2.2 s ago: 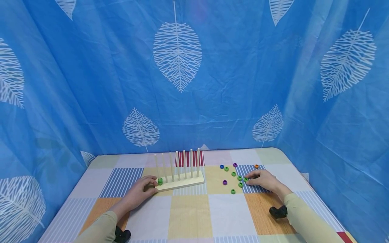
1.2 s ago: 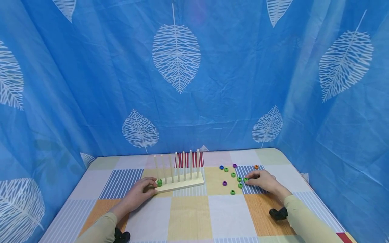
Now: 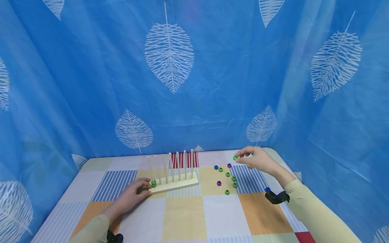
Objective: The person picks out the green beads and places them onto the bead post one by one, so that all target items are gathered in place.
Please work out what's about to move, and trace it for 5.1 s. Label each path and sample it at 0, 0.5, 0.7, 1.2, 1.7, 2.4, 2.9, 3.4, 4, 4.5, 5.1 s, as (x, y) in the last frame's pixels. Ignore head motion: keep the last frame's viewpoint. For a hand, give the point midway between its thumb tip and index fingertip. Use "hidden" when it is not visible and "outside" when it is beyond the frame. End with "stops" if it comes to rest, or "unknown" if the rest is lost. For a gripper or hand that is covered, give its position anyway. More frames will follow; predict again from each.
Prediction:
green bead: (235, 158) (221, 153) (213, 151) (194, 147) (179, 145) (166, 146) (159, 148) (153, 149) (149, 154) (148, 156) (153, 180)
right hand: (238, 159) (222, 154) (215, 153) (195, 149) (180, 147) (167, 148) (159, 149) (153, 151) (149, 155) (147, 156) (157, 148)

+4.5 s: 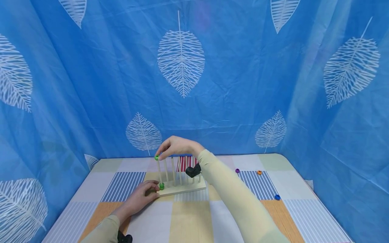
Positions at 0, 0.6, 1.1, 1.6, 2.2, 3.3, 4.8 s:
green bead: (157, 158) (162, 182) stops
right hand: (157, 158) (167, 150) (206, 148) (233, 167) (245, 181) (244, 185) (244, 185)

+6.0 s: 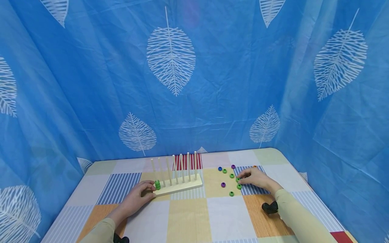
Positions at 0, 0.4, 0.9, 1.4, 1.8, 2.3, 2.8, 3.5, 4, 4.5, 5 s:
green bead: (238, 180) (238, 180) (238, 179) (237, 164) (225, 154) (208, 147) (189, 145) (172, 148) (162, 149) (156, 152) (153, 155)
right hand: (239, 181) (239, 181) (239, 180) (239, 166) (227, 155) (208, 148) (190, 147) (173, 150) (162, 152) (156, 153) (153, 155)

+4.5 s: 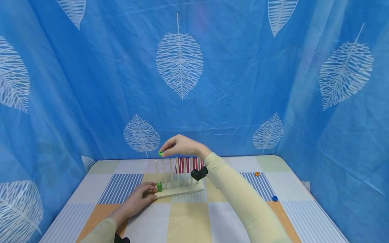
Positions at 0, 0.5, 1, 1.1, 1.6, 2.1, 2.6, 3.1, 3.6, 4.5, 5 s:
green bead: (160, 153) (157, 156) (155, 158) (155, 159) (155, 160) (159, 181) stops
right hand: (161, 155) (158, 157) (156, 159) (156, 159) (156, 160) (163, 154) (196, 148) (225, 163) (239, 180) (244, 192) (244, 192)

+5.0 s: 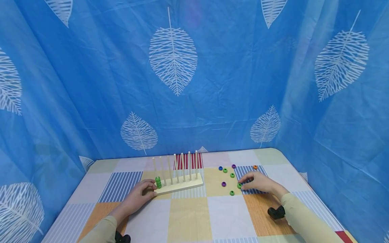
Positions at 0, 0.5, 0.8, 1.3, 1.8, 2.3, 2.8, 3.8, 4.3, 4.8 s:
green bead: (239, 186) (239, 186) (239, 186) (239, 186) (240, 186) (239, 185) (239, 179) (217, 156) (203, 151) (190, 150)
right hand: (242, 186) (241, 187) (241, 187) (241, 187) (241, 187) (241, 187) (241, 180) (219, 157) (205, 152) (192, 151)

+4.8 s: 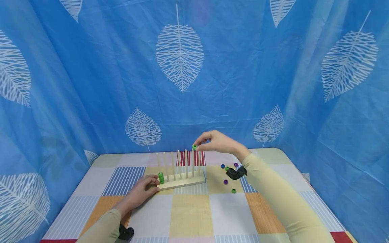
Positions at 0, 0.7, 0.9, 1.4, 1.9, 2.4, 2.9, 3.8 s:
green bead: (194, 147) (180, 146) (177, 146) (170, 146) (167, 146) (162, 148) (158, 150) (156, 153)
right hand: (196, 148) (182, 148) (178, 148) (172, 148) (168, 148) (163, 148) (159, 150) (158, 153)

